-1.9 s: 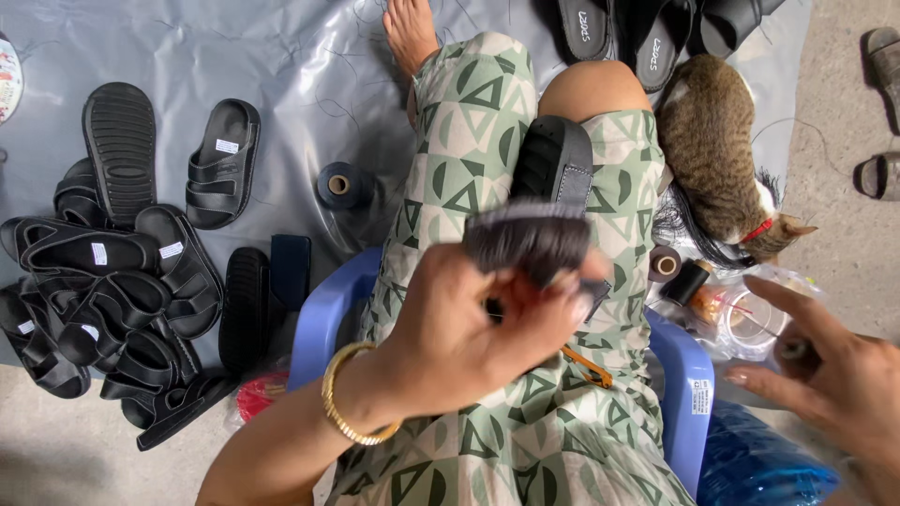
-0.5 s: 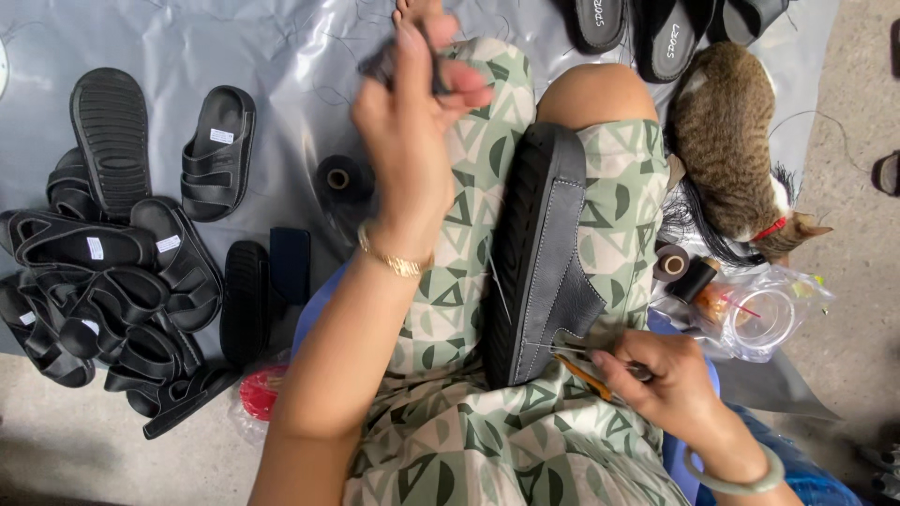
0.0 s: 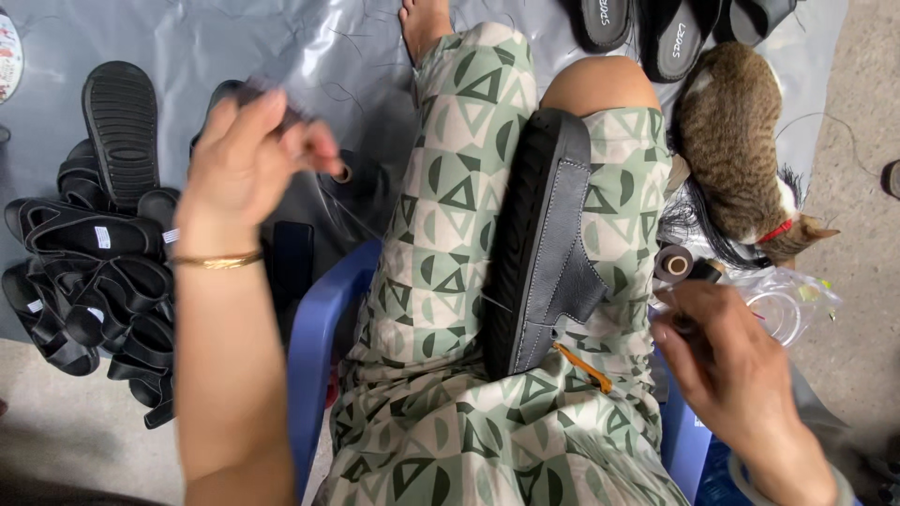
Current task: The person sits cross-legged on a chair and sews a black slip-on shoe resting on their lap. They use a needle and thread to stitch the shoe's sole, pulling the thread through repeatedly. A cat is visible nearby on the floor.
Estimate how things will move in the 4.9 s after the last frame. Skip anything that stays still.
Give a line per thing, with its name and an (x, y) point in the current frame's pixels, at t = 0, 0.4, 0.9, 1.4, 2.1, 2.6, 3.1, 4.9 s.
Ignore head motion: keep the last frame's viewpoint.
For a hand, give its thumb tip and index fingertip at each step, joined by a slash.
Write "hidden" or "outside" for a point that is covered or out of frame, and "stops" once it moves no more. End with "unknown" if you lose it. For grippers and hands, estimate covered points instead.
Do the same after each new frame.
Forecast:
sewing awl with wooden handle: (681, 320) (580, 337) (567, 332) (549, 326) (543, 320) (548, 323) (550, 320) hidden
thin stitching thread: (368, 228) (488, 311) (488, 311) (488, 311) (473, 319) (489, 308) (462, 316) (468, 303)
left hand: (281, 97)/(286, 146) (510, 371)/(499, 234) (515, 365)/(512, 230) (513, 363)/(506, 240) (461, 307)/(468, 270) (470, 373)/(459, 362) (432, 354)/(440, 358) (398, 348)/(360, 365)
right hand: (663, 334)/(671, 298) (581, 355)/(544, 307) (595, 354)/(552, 306) (536, 343)/(547, 310) (540, 331)/(542, 275) (535, 338)/(536, 278) (533, 336)/(539, 273) unknown

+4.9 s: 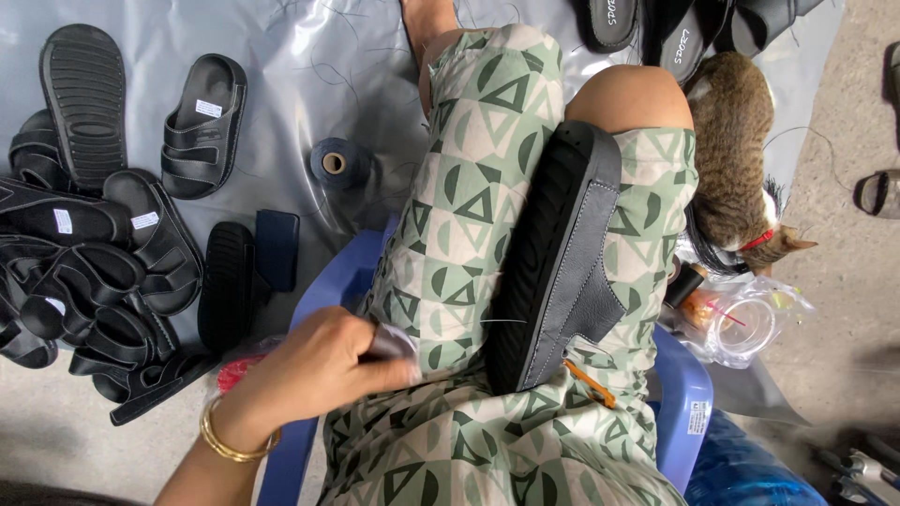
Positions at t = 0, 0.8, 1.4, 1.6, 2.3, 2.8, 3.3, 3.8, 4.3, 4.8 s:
sewing awl with wooden handle: hidden (651, 343) (597, 347) (595, 346) (598, 342) (590, 341) (560, 323) (577, 340) (588, 338) (652, 396)
thin stitching thread: (492, 322) (527, 292) (515, 310) (515, 310) (515, 310) (515, 310) (515, 310) (521, 313) (527, 316) (512, 334)
left hand: (417, 367)/(374, 384) outside/(414, 30) (529, 371)/(534, 236) (524, 371)/(540, 235) (541, 373)/(548, 241) (541, 373)/(550, 240) (543, 370)/(552, 241) (509, 425)/(521, 382) (518, 342)/(520, 274) (491, 357)/(502, 327)

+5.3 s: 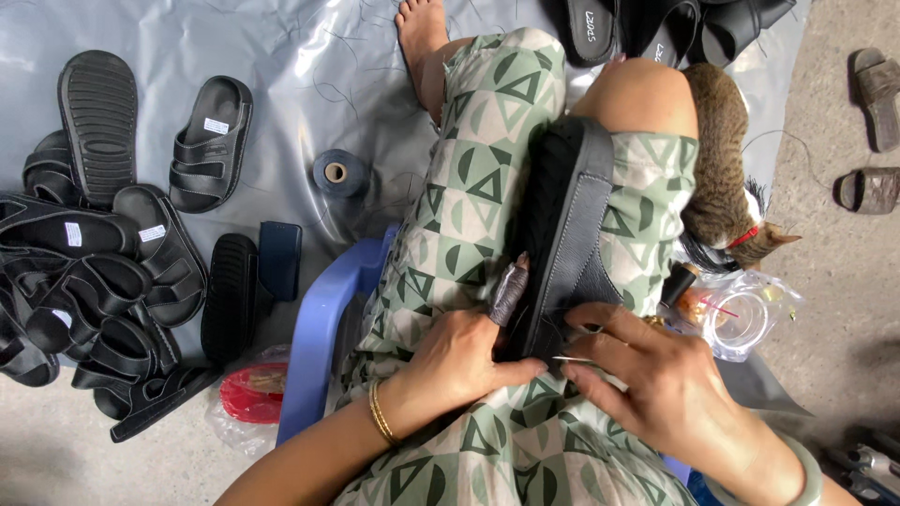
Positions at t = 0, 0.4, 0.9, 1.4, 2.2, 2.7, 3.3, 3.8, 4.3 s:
black slide sandal with stitched strap: (562, 246) (574, 237) (569, 232) (575, 227) (575, 227) (568, 234) stops
sewing awl with wooden handle: (593, 368) (581, 373) (585, 319) (634, 309) (716, 291) (599, 309) (579, 287) stops
thin stitching thread: (557, 329) (569, 324) (533, 304) (682, 273) (533, 265) (527, 280) (527, 280) (527, 280) (535, 272)
left hand: (541, 369)/(500, 338) (547, 360)/(525, 269) (550, 357)/(523, 252) (509, 337)/(544, 305) (383, 64)/(390, 100) (552, 331)/(550, 204) (563, 328)/(568, 209) (558, 332)/(561, 208) (527, 351)/(544, 320)
right hand: (568, 375)/(571, 352) (580, 370)/(577, 325) (572, 312)/(582, 308) unknown

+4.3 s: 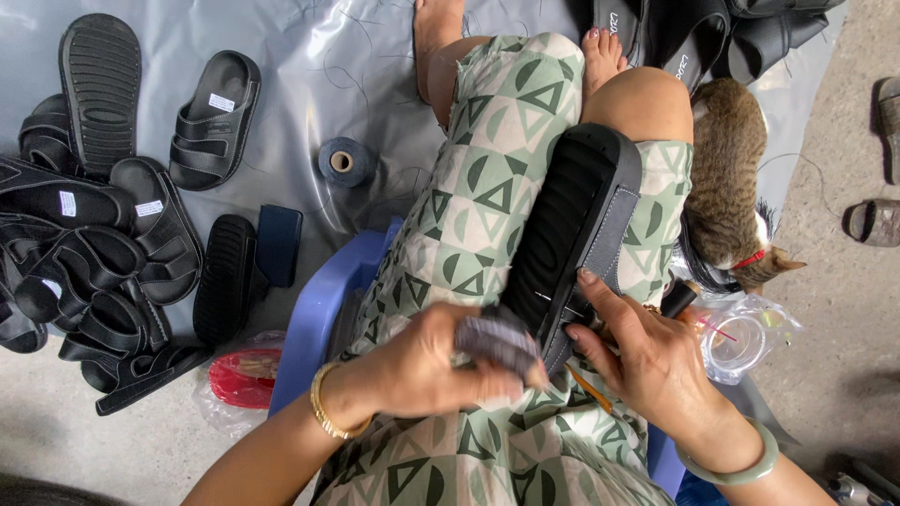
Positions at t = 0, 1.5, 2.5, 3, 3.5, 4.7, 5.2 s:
sewing awl with wooden handle: (588, 315) (592, 374) (659, 339) (690, 349) (606, 325) (599, 312) (607, 312)
thin stitching thread: (540, 298) (546, 297) (558, 234) (531, 289) (532, 293) (528, 296) (542, 289)
left hand: (524, 383)/(546, 351) (544, 361)/(535, 267) outside (369, 141)/(352, 176) (554, 352)/(563, 225) (514, 308)/(496, 266) (528, 306)/(537, 265)
right hand: (575, 331)/(591, 279) (585, 381)/(591, 346) (635, 320)/(643, 349) (672, 354)/(665, 296) (620, 346)/(596, 293) (582, 334)/(598, 263) (589, 321)/(599, 268)

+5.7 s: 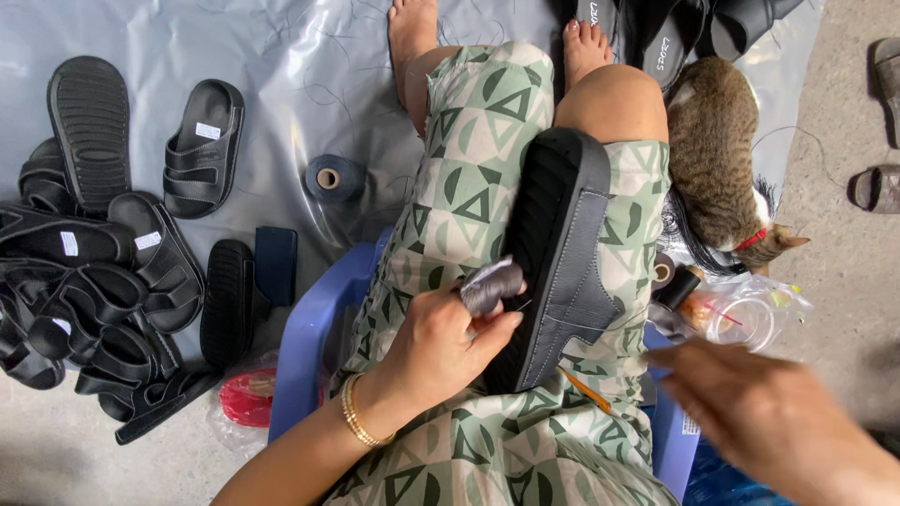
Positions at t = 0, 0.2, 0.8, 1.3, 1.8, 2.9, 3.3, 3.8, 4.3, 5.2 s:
sewing awl with wooden handle: (667, 357) (655, 355) (605, 334) (656, 330) (663, 328) (589, 312) (578, 310) (566, 305) (581, 306) (644, 350)
thin stitching thread: (523, 305) (507, 314) (562, 314) (528, 268) (520, 257) (513, 290) (513, 290) (513, 290) (517, 277) (506, 291)
left hand: (511, 321)/(515, 289) (483, 337)/(490, 317) (517, 381)/(509, 296) (512, 219)/(538, 209) outside/(471, 12) (545, 341)/(532, 217) (546, 345)/(539, 217) (517, 328)/(500, 247) (500, 296)/(513, 266) (483, 329)/(463, 265)
right hand: (671, 394)/(650, 359) (647, 385)/(634, 355) (620, 334)/(626, 332) (638, 340)/(628, 309) (634, 317)/(657, 331) (642, 336)/(582, 288) (586, 329)/(566, 266) (554, 327)/(561, 260) (567, 317)/(575, 259) (620, 347)/(613, 340)

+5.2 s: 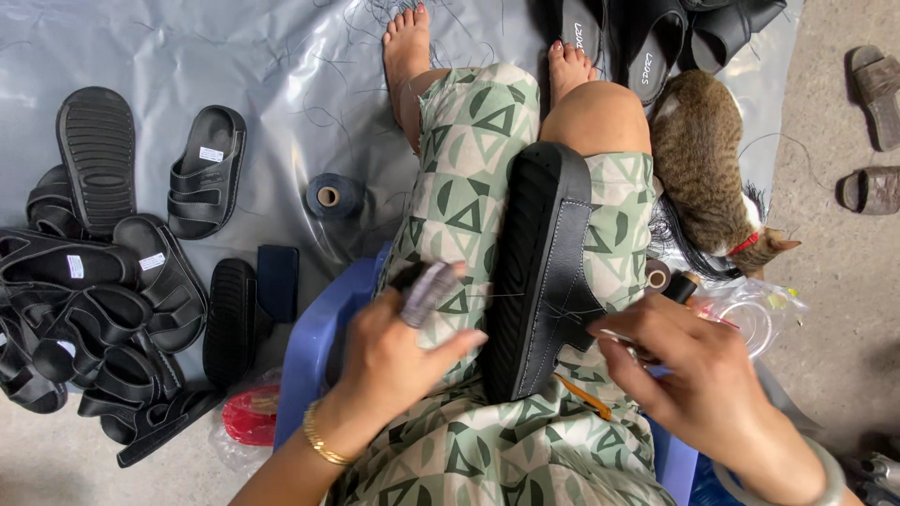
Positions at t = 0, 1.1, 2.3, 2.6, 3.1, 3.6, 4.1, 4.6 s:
sewing awl with wooden handle: (630, 346) (650, 315) (580, 309) (576, 310) (576, 305) (546, 295) (573, 296) (617, 309)
thin stitching thread: (499, 295) (526, 264) (511, 286) (511, 286) (511, 286) (511, 279) (510, 272) (514, 285)
left hand: (477, 332)/(457, 270) (516, 224)/(534, 214) (536, 342)/(517, 224) (538, 344)/(519, 218) (538, 349)/(523, 222) (524, 333)/(505, 233) (500, 295)/(499, 267) (498, 307)/(496, 270)
right hand: (608, 344)/(601, 338) (624, 322)/(616, 291) (603, 325)/(570, 279) (601, 324)/(567, 279) (577, 332)/(561, 268) (546, 338)/(547, 259) (567, 306)/(567, 257) (638, 311)/(610, 255)

